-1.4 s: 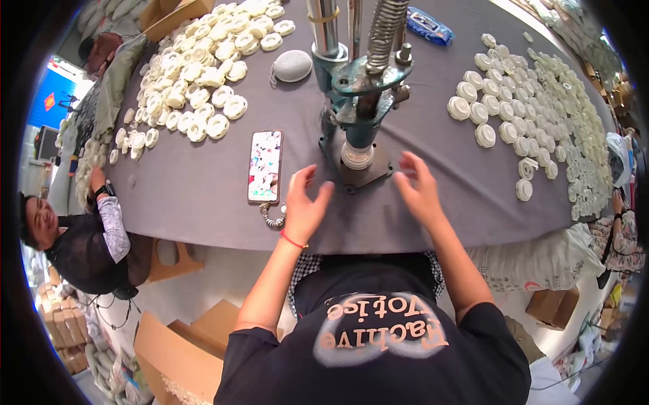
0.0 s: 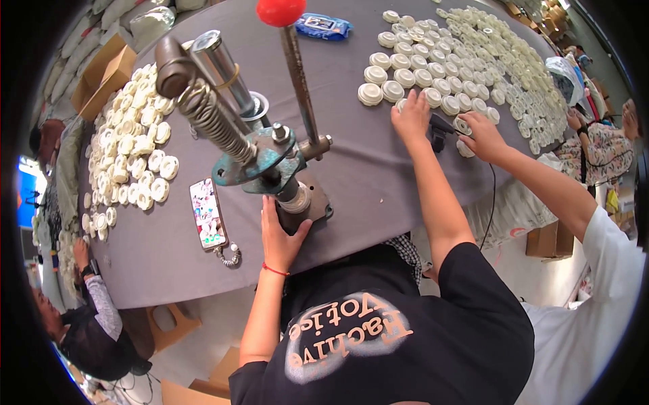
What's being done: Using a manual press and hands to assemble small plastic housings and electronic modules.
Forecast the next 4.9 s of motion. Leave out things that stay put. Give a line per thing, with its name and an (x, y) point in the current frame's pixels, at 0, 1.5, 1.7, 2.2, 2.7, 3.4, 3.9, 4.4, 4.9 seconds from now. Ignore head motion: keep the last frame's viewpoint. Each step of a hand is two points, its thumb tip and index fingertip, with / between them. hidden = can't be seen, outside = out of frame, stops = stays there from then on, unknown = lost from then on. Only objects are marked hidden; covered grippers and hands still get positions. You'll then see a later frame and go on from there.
metal press lever with red knob: (298, 76) (298, 76) (298, 76) (298, 76) (353, 78) (358, 186) (339, 51) (334, 46) (334, 46)
round white plastic housing: (405, 105) (299, 202) (296, 201) (295, 200) (301, 193) (291, 196) (289, 208) hidden hidden
left hand: (308, 224)/(271, 193) (323, 201)/(288, 176) (321, 204)/(289, 175) (319, 212)/(300, 170) (320, 204)/(297, 166) (323, 205)/(272, 169) (318, 216)/(283, 193) (175, 162)/(140, 171) (313, 245)/(298, 229)
right hand: (400, 106)/(414, 90) (313, 186)/(311, 186) (313, 183)/(310, 184) (311, 193)/(319, 186) outside (362, 220)/(364, 187) (355, 98)/(346, 69) (371, 182)/(369, 165) (380, 97)/(385, 80)

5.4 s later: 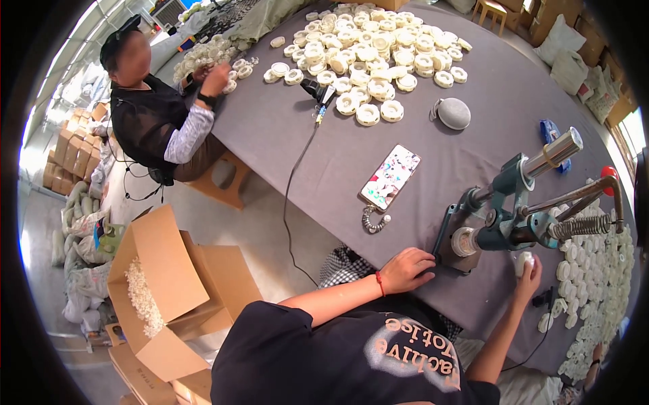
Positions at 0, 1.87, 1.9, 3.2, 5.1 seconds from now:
metal press lever with red knob: (580, 206) hidden hidden (478, 264) (493, 277)
round white slotted plastic housing: (523, 263) (466, 244) stops
left hand: (429, 276)/(432, 264) (456, 262)/(475, 231) (456, 261)/(474, 231) (457, 264)/(472, 225) (466, 263)/(472, 227)
right hand: (528, 262)/(532, 255) (610, 169)/(601, 149) (613, 192)/(608, 166) (470, 295)/(483, 276) (471, 293)/(476, 281)

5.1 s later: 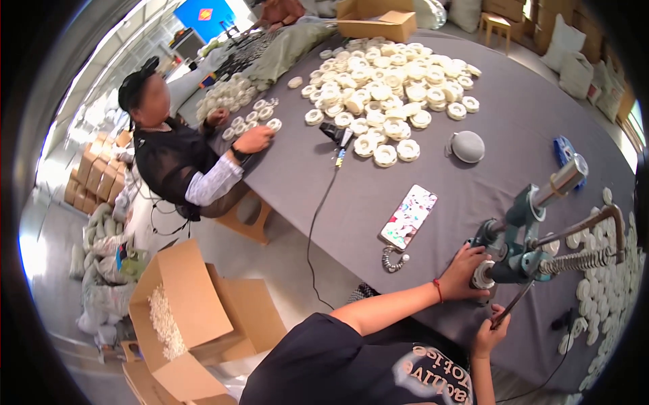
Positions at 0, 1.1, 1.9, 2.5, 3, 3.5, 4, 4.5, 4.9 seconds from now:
metal press lever with red knob: (513, 303) (519, 294) (519, 293) (527, 271) (520, 296) stops
round white slotted plastic housing: (484, 274) (459, 290) (459, 290) (459, 290) (459, 290) (459, 290) (485, 272) stops
left hand: (484, 292)/(489, 257) (387, 378)/(416, 380) outside (276, 377)/outside unknown

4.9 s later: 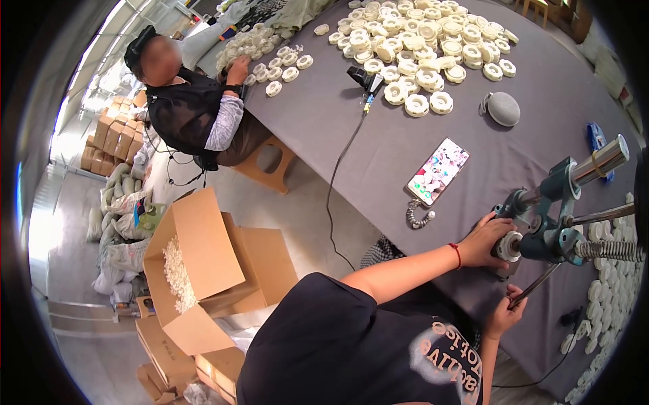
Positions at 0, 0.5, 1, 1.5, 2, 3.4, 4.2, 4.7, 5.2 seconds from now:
metal press lever with red knob: (534, 283) (535, 285) (528, 280) (527, 288) (557, 301) (580, 234) stops
round white slotted plastic housing: (509, 246) (509, 247) (501, 242) (500, 250) (505, 244) (484, 307) (499, 299) (495, 302) (492, 312)
left hand: (502, 269)/(514, 227) (503, 270)/(515, 228) (495, 261)/(507, 224) (496, 268)/(509, 229) (504, 262)/(513, 226) (480, 309)/(488, 291) (480, 304)/(503, 280) (478, 307)/(495, 287) (480, 314)/(486, 299)
right hand: (507, 300)/(511, 293) (508, 301)/(512, 293) (502, 298)/(506, 293) (501, 303)/(507, 300) (520, 354)/(544, 349) (481, 318)/(492, 303) (495, 311)/(513, 301) (490, 315)/(516, 305) (491, 321)/(512, 296)

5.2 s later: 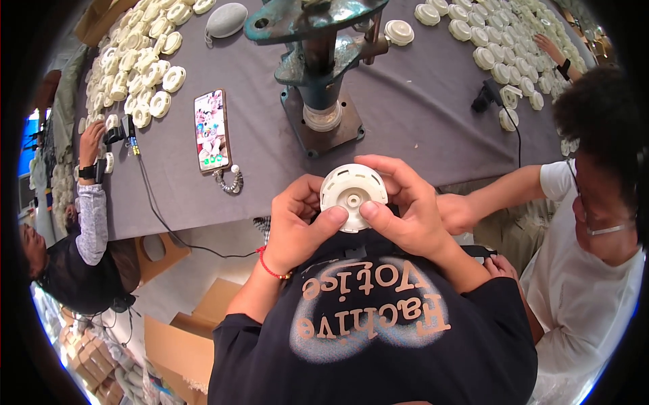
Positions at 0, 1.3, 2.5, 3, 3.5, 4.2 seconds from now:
round white slotted plastic housing: (353, 196) hidden hidden hidden (360, 385) (370, 388)
left hand: (341, 211)/(337, 189) outside outside outside outside outside
right hand: (360, 206)/(360, 158) (346, 373)/(328, 371) (296, 383)/(286, 403) (325, 383)/(271, 376) outside (315, 393)/(284, 377)

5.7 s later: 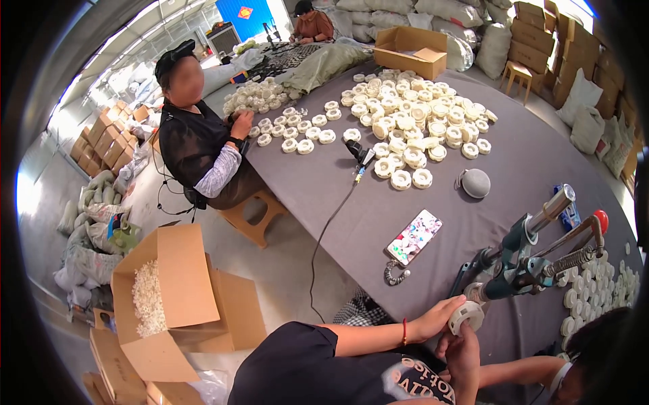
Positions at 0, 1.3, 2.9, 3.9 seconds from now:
round white slotted plastic housing: (465, 318) (480, 331) (484, 351) (480, 342)
round white plastic cap: hidden (453, 305) (496, 330) (499, 323)
small metal coil spring: hidden (449, 310) (431, 321) (428, 314)
left hand: (460, 295)/(474, 305) (442, 309)/(462, 298) (428, 310)/(444, 311) (429, 296)/(442, 307)
right hand: (467, 322)/(446, 327) (484, 326)/(488, 317) (503, 327)/(491, 327) (499, 325)/(492, 321)

